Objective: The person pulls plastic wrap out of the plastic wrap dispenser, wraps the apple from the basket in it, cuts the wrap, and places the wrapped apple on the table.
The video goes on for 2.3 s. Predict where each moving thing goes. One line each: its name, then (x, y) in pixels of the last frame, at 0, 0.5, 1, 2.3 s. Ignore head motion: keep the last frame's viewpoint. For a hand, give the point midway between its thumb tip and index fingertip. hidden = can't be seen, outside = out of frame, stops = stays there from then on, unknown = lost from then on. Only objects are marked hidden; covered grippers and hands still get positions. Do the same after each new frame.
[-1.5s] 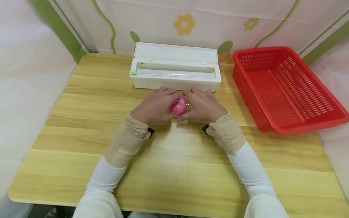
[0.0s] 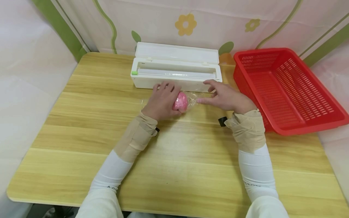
pink apple: (179, 102) (174, 96) (179, 101) (181, 105)
clear plastic wrap sheet: (184, 101) (178, 95) (182, 99) (185, 103)
left hand: (181, 101) (175, 95) (178, 100) (183, 106)
right hand: (200, 91) (211, 65) (214, 62) (214, 75)

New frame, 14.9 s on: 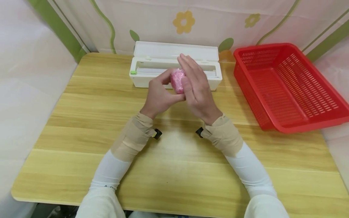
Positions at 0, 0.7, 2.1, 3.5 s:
pink apple: (179, 81) (181, 83) (184, 78) (181, 94)
clear plastic wrap sheet: (179, 81) (181, 83) (184, 78) (181, 94)
left hand: (186, 82) (187, 85) (178, 74) (181, 94)
right hand: (183, 65) (186, 66) (187, 66) (183, 89)

